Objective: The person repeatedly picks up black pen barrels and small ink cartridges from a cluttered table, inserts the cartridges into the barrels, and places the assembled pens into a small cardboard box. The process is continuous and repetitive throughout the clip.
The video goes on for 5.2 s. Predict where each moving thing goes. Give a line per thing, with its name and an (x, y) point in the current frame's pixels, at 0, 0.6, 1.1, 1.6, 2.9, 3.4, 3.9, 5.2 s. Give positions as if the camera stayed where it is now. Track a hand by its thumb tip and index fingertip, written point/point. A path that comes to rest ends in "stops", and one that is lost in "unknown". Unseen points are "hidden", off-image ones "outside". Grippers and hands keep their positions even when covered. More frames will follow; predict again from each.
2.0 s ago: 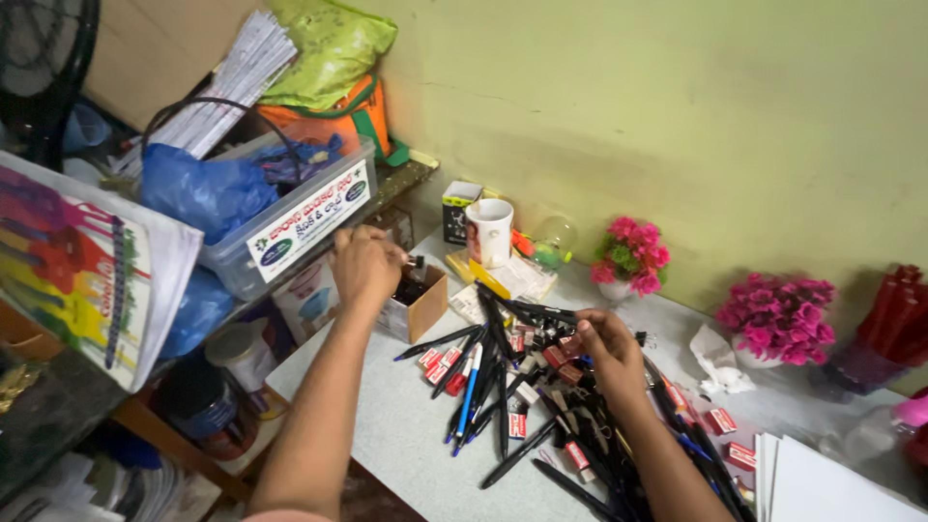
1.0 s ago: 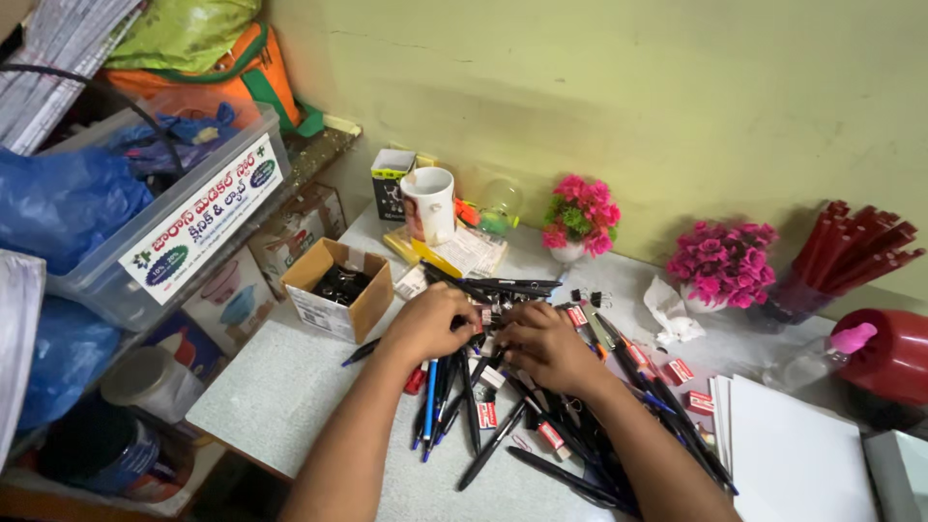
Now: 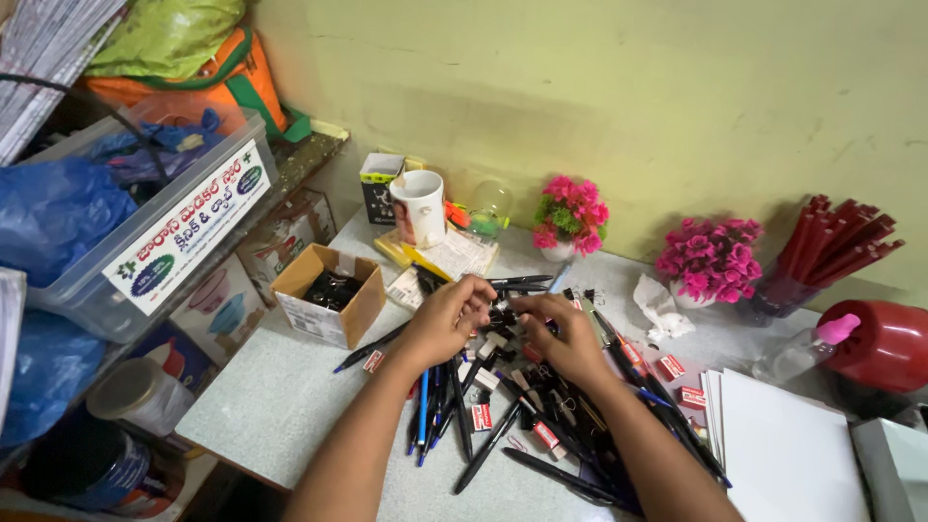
small black binder clip: (480, 304) (499, 311) (517, 316) (512, 317) (509, 311) (331, 259) hidden hidden
left hand: (486, 312)/(489, 297) (496, 315)/(493, 296) (506, 326)/(508, 313) (507, 323)/(518, 307) (501, 312)/(500, 302) (328, 247)/(323, 240) (311, 258)/(312, 259) (492, 303)/(487, 303)
right hand: (527, 322)/(516, 301) (511, 326)/(511, 316) (522, 314)/(526, 308) (515, 324)/(511, 316) (522, 319)/(520, 307) (518, 312)/(515, 293) (517, 314)/(511, 298) (505, 331)/(504, 300)

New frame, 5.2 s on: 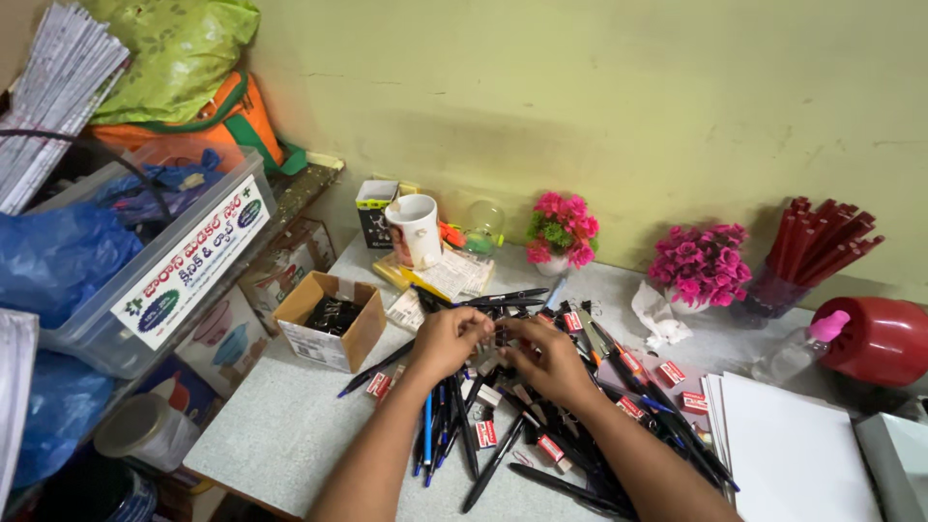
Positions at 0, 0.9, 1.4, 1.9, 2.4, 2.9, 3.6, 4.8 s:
small black binder clip: (493, 332) (505, 330) (515, 331) (516, 328) (516, 318) hidden hidden hidden
left hand: (491, 327)/(487, 327) (497, 333)/(497, 329) (505, 338)/(505, 332) (507, 332)/(513, 313) (505, 329)/(505, 312) (418, 293)/(415, 279) (312, 289)/(313, 286) (489, 330)/(490, 326)
right hand: (506, 354)/(502, 323) (512, 345)/(511, 325) (521, 331)/(529, 332) (523, 333)/(515, 327) (521, 333)/(527, 309) (520, 329)/(524, 305) (512, 342)/(510, 316) (522, 342)/(517, 329)

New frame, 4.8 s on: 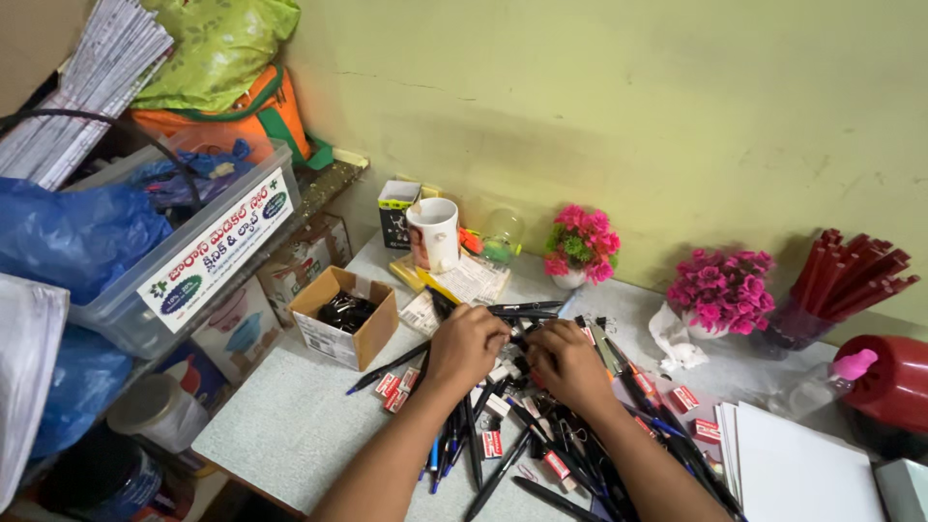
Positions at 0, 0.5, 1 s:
right hand: (534, 352)/(530, 339) (527, 356)/(521, 332) (528, 349)/(519, 320)

